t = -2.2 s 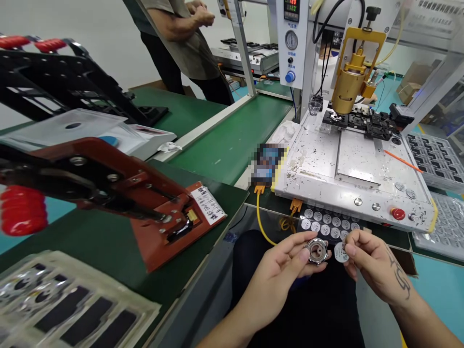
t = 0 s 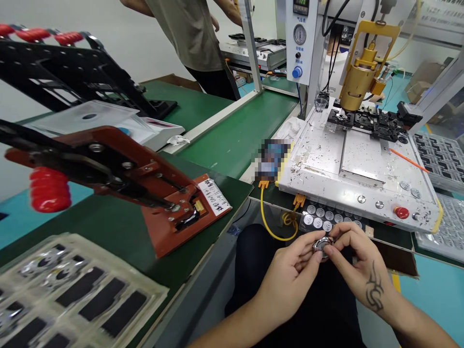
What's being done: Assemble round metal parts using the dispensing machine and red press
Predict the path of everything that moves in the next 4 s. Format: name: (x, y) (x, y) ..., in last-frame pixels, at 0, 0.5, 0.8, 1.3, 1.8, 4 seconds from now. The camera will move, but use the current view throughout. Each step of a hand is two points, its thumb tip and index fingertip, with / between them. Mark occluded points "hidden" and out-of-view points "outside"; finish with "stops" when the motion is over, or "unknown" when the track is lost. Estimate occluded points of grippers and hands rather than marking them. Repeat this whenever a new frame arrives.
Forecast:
round metal watch case: (323, 246) (318, 236) (307, 240) (298, 249) (254, 243) (174, 225)
round metal back cover: (323, 246) (318, 236) (307, 240) (298, 248) (256, 241) hidden
left hand: (323, 253)/(329, 235) (315, 245)/(311, 226) (307, 249)/(309, 242) (297, 252)/(301, 253) (4, 252)/(69, 236) outside
right hand: (329, 245)/(336, 256) (320, 238)/(322, 242) (308, 243)/(309, 239) (299, 254)/(300, 241) (259, 249)/(240, 233) unknown

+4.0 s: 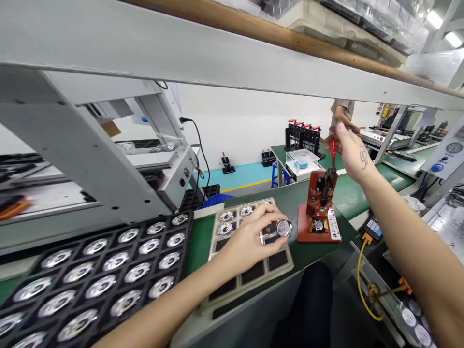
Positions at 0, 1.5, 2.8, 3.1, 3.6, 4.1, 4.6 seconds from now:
round metal watch case with cover: (283, 228) (341, 260) (342, 265) (343, 265) (344, 265) (344, 265) (343, 268)
red-handled press lever: (333, 147) (334, 193) stops
left hand: (279, 234)/(286, 222) (332, 267)/(341, 253) (335, 277)/(342, 260) (335, 276)/(343, 259) (336, 273)/(345, 258) (338, 273)/(347, 257) (336, 279)/(345, 261)
right hand: (345, 122)/(326, 142) (345, 254)/(333, 259) (346, 257)/(334, 264) (347, 258)/(335, 264) (348, 258)/(337, 265) stops

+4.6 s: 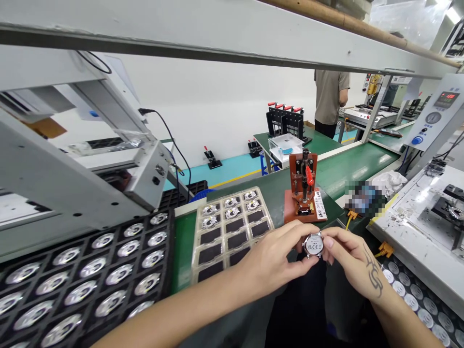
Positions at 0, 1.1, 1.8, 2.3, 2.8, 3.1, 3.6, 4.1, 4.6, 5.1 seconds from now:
round metal watch case with cover: (313, 246) outside hidden hidden hidden hidden hidden hidden hidden hidden
round metal watch case: hidden hidden hidden hidden outside (450, 199) outside (449, 191) (434, 225) (433, 278)
round metal watch case: (253, 205) (253, 205) (252, 205) (347, 234) outside outside outside (463, 206) outside outside
left hand: (312, 255)/(320, 238) outside (256, 202)/(253, 198) (331, 233)/(339, 236) (438, 246)/outside (455, 211)/(455, 202) (461, 198)/(461, 189) (439, 201)/(444, 191) (421, 234)/(426, 218) (415, 281)/(421, 265)
right hand: (323, 238)/(313, 244) (313, 281)/(310, 268) unknown

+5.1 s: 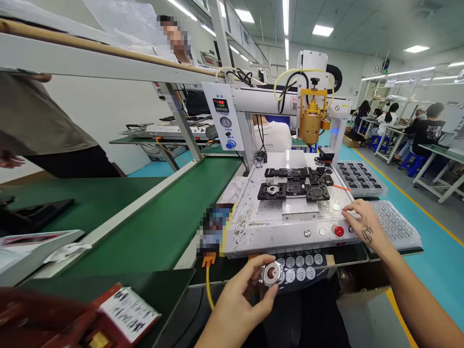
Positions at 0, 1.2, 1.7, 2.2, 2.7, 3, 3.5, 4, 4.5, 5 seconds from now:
round metal watch case: (272, 274) (257, 315) (242, 324) (241, 329) (242, 331) (243, 329) (247, 324) (228, 332) outside outside
round metal back cover: (336, 206) (291, 282) (283, 298) (271, 316) (262, 324) (262, 324) (253, 322) (245, 320) (230, 336) (180, 346)
left hand: (271, 284)/(271, 262) (258, 306)/(271, 290) (246, 319)/(261, 295) (246, 325)/(261, 298) (249, 326)/(264, 295) (253, 325)/(266, 294) (260, 327)/(262, 289) (246, 329)/(250, 323) (228, 343)/outside unknown
right hand: (344, 212)/(344, 214) (287, 280)/(290, 275) (282, 290)/(290, 294) (271, 305)/(285, 313) (264, 312)/(276, 320) (266, 311)/(277, 320) (266, 319)/(259, 315) (244, 317)/(255, 315) (234, 341)/(238, 326) outside/(166, 345)

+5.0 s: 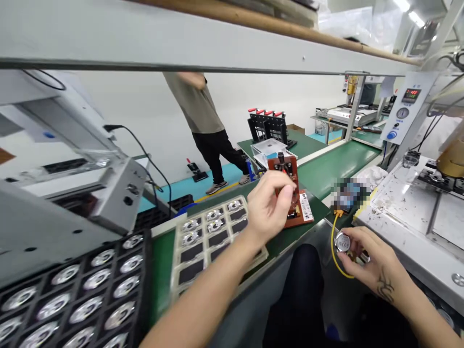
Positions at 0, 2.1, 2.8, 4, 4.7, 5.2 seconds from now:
round metal watch case: hidden (241, 223) (277, 240) outside outside hidden
round metal back cover: hidden (248, 223) (284, 239) hidden hidden hidden
round metal watch case: (342, 243) (289, 216) stops
red-handled press lever: hidden (278, 139) (285, 177) stops
left hand: (302, 194)/(301, 202) (246, 230)/(251, 219) (278, 249)/(289, 232) outside outside (205, 233)/(203, 229)
right hand: (343, 252)/(339, 236) (280, 123)/(268, 135) (298, 230)/(288, 229) (291, 286)/(290, 274) (313, 280)/(311, 271) (316, 284)/(313, 277)

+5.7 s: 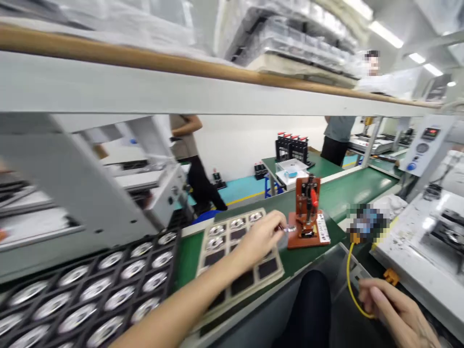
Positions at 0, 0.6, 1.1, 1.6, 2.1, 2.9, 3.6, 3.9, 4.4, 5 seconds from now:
round metal watch case: hidden outside (447, 220) (457, 215) (436, 208) (429, 275) (438, 298) (434, 301) (416, 294) (416, 295)
round metal watch case: (286, 230) (431, 265) outside outside (452, 227) outside outside outside hidden hidden
round metal back cover: hidden hidden hidden hidden hidden hidden outside outside (435, 326) (435, 333)
left hand: (282, 227)/(285, 231) (428, 266)/(433, 274) (453, 234)/(452, 226) (461, 223)/(457, 215) (436, 218)/(432, 206) (414, 283)/(410, 266) (438, 317)/(415, 288) (422, 297)/(421, 301) (404, 296)/(410, 294) (405, 300)/(411, 296)
right hand: (368, 281)/(354, 278) (417, 274)/(416, 257) outside outside (443, 228)/(447, 227) outside outside outside (441, 318)/(441, 334) (441, 324)/outside

